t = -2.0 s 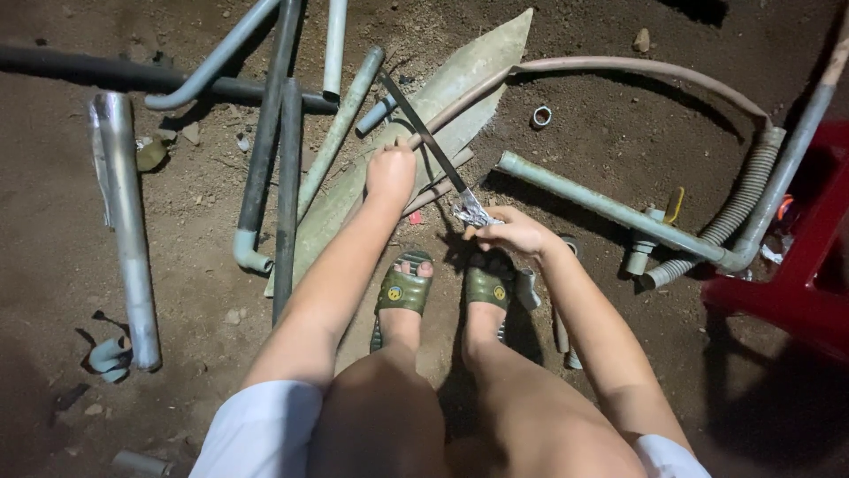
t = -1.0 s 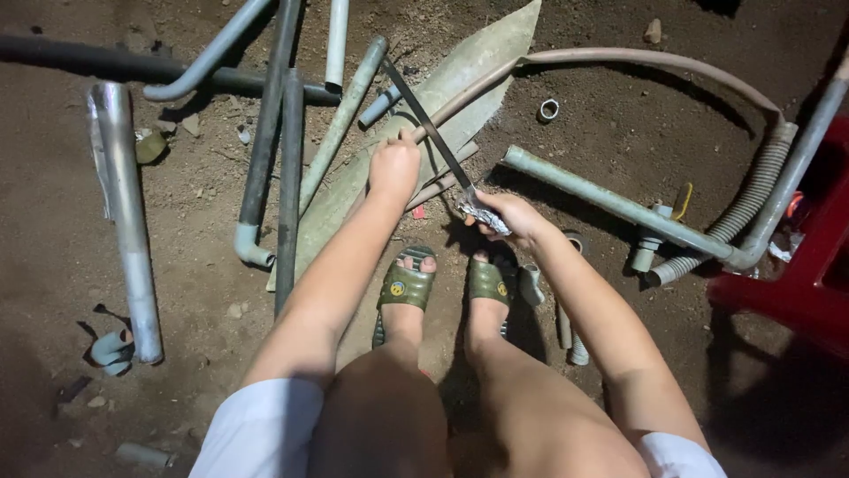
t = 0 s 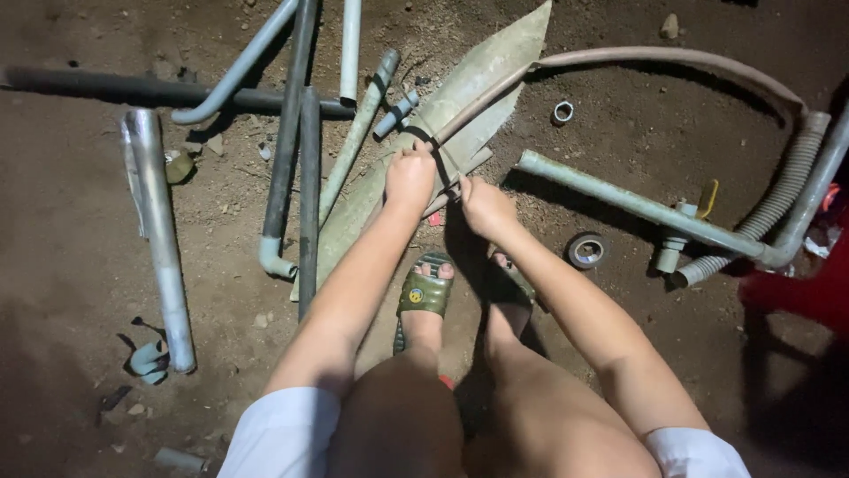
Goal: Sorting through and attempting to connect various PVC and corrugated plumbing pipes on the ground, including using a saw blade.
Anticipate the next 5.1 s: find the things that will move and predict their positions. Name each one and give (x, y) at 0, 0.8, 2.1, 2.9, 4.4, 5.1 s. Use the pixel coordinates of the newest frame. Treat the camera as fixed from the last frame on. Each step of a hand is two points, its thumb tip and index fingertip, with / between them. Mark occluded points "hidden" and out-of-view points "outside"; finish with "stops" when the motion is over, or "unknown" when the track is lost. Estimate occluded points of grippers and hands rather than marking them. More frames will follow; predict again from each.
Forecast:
hacksaw blade with wrapped handle: (443, 155) (457, 161) (461, 159) (441, 149) (467, 179) (444, 149)
right hand: (462, 177)/(467, 193) (484, 189)/(488, 209) (491, 186)/(494, 209) (462, 168)/(462, 182) (496, 218)/(495, 233) (474, 180)/(471, 189)

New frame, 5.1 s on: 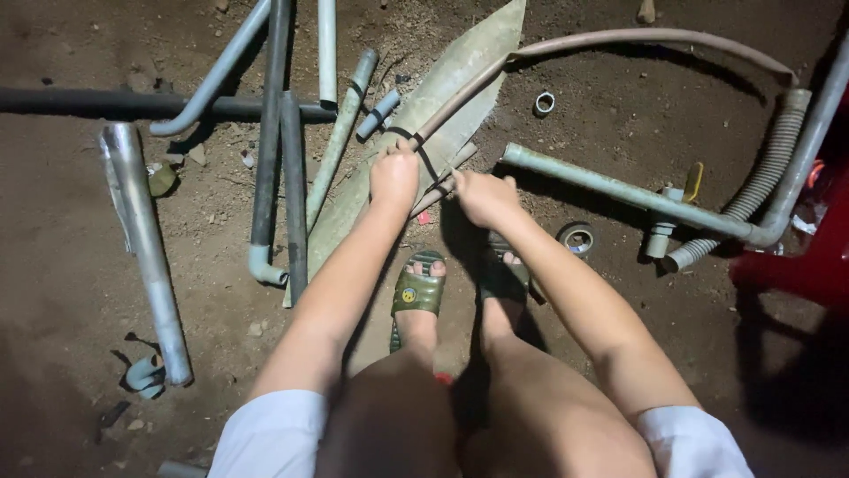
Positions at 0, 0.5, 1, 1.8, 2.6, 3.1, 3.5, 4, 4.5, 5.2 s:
hacksaw blade with wrapped handle: (428, 149) (445, 161) (454, 166) (433, 141) (460, 177) (432, 146) (435, 150) (445, 159) (458, 171) (453, 164)
long pinkish-brown hose: (512, 56) (513, 54) (507, 48) (517, 52) (514, 52) (525, 68) (527, 69) (517, 46) (515, 41) (516, 50)
straight dark gray pipe: (296, 228) (296, 228) (296, 228) (296, 228) (296, 228) (296, 228) (302, 240) (304, 261) (297, 279) (297, 279)
right hand: (460, 178)/(459, 186) (475, 190)/(477, 204) (497, 205)/(496, 216) (461, 173)/(460, 184) (496, 213)/(494, 225) (460, 175)/(462, 192) (465, 185)/(466, 196) (475, 201)/(475, 214) (493, 206)/(493, 216) (489, 200)/(492, 215)

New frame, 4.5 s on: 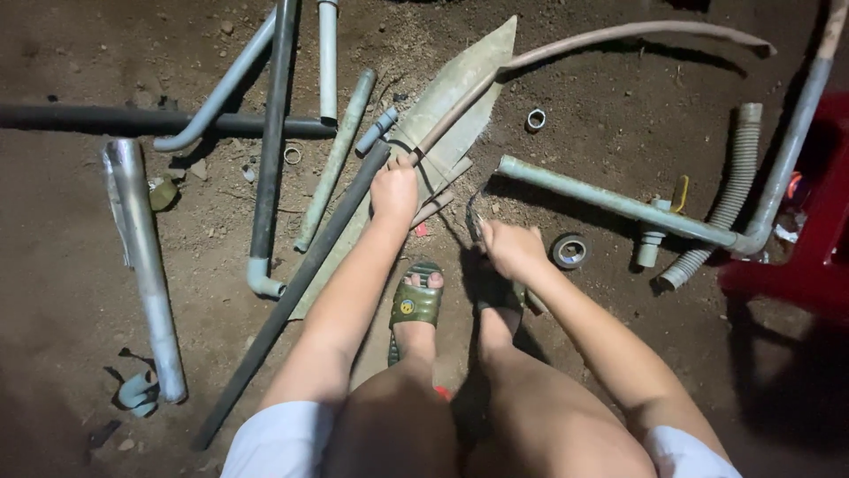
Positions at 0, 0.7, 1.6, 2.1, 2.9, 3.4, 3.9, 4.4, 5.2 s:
hacksaw blade with wrapped handle: (451, 190) (445, 183) (442, 181) (456, 196) (433, 170) (471, 206) (454, 193) (443, 177) (443, 187)
long pinkish-brown hose: (503, 66) (504, 74) (506, 81) (509, 83) (517, 94) (511, 81) stops
left hand: (400, 163)/(400, 162) (401, 164)/(396, 164) (403, 165)/(401, 163) (401, 168)/(401, 163) (416, 173)/(407, 162) (407, 168)/(403, 158) stops
right hand: (485, 224)/(486, 233) (481, 218)/(485, 232) (480, 220)/(481, 232) (492, 239)/(495, 254) (459, 206)/(461, 221) (508, 253)/(509, 269) (487, 227)/(490, 243) (474, 211)/(480, 223) (476, 226)/(481, 241)

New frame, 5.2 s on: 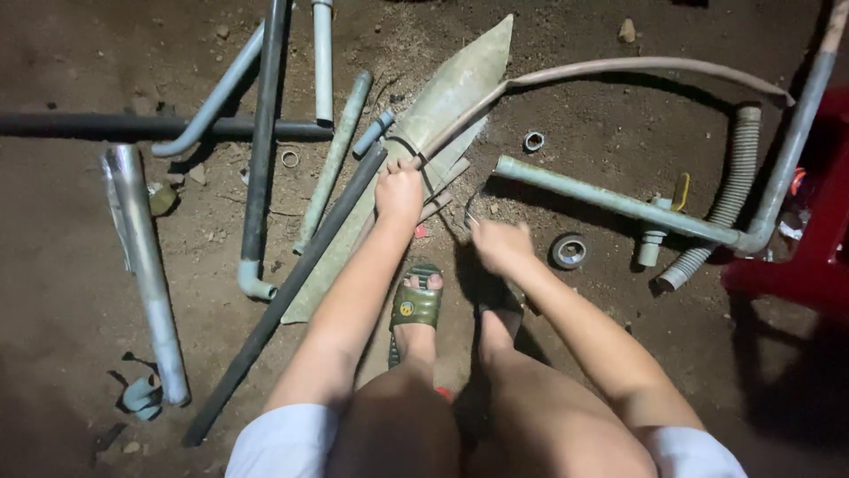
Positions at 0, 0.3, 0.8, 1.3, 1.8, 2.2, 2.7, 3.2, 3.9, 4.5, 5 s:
hacksaw blade with wrapped handle: (440, 186) (459, 204) (460, 178) (451, 179) (469, 202) (439, 172) (468, 186) (474, 199) (472, 201) (463, 201) (443, 182)
long pinkish-brown hose: (508, 84) (508, 81) (470, 40) (500, 63) (508, 69) (506, 72) (502, 63) (501, 67) (506, 68) (510, 80) (513, 92)
right hand: (473, 225)/(478, 239) (495, 249)/(504, 267) (503, 221)/(511, 239) (492, 217)/(501, 235) (506, 245)/(514, 255) (463, 201)/(474, 217) (504, 221)/(509, 236) (515, 245)/(523, 257) (515, 249)/(520, 265) (498, 248)/(507, 265) (470, 223)/(479, 239)

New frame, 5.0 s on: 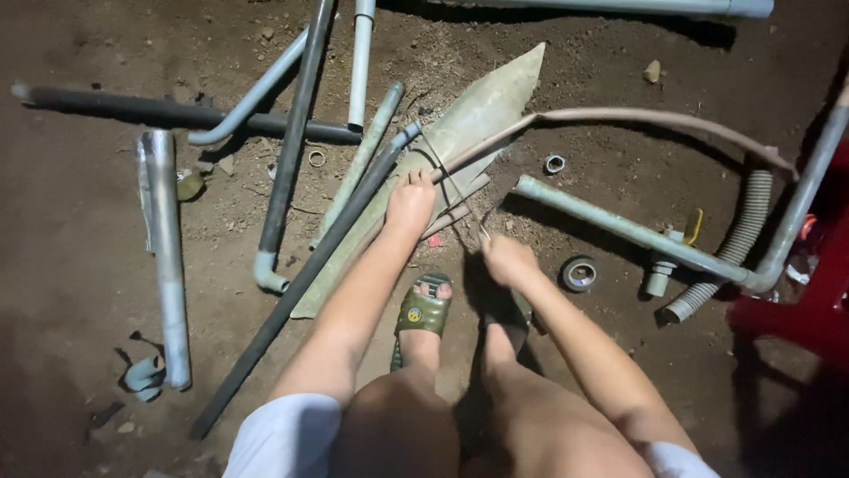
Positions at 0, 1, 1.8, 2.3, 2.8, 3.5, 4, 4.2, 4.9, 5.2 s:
hacksaw blade with wrapped handle: (460, 197) (457, 195) (457, 195) (458, 197) (452, 196) (454, 196) (459, 199) (449, 186) (448, 192) (467, 225)
long pinkish-brown hose: (536, 117) (533, 118) (529, 107) (523, 102) (520, 113) (525, 112) (528, 120) (526, 112) stops
right hand: (483, 239)/(490, 256) (477, 238)/(486, 255) (485, 241)/(489, 262) (485, 244)/(492, 262) (478, 240)/(489, 256) (481, 237)/(488, 253) (484, 240)/(490, 259) (469, 219)/(471, 234) (470, 227)/(475, 245) (494, 267)/(500, 283)

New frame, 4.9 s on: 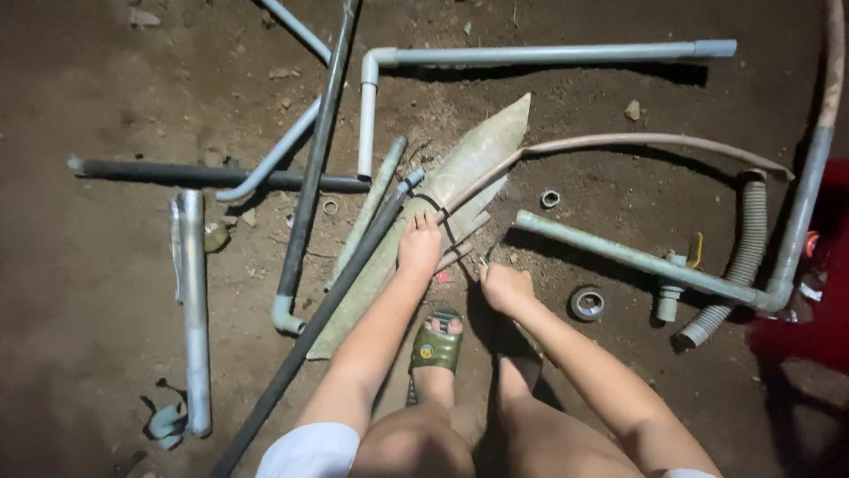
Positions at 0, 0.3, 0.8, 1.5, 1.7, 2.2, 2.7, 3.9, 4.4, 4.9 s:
hacksaw blade with wrapped handle: (459, 235) (480, 265) (469, 249) (480, 260) (465, 234) (579, 202) (545, 204) (549, 207) (614, 203) (612, 207)
long pinkish-brown hose: (524, 150) (524, 155) (522, 154) (521, 154) (523, 155) (521, 153) (525, 167) (471, 129) (447, 119) (421, 129)
left hand: (427, 226)/(426, 210) (426, 227)/(426, 209) (425, 223)/(425, 208) (426, 223)/(424, 211) (426, 224)/(425, 212) (411, 248)/(406, 231) (376, 272)/(375, 276) (396, 281)/(376, 289) (326, 258)/(314, 253) (297, 264)/(293, 261)
right hand: (482, 267)/(489, 284) (509, 305)/(516, 322) (496, 283)/(502, 297) (507, 304)/(516, 322) (489, 271)/(495, 288) (560, 267)/(546, 286) (546, 290)/(541, 304) (554, 291)/(553, 303) (628, 263)/(642, 267) (649, 269)/(667, 265)

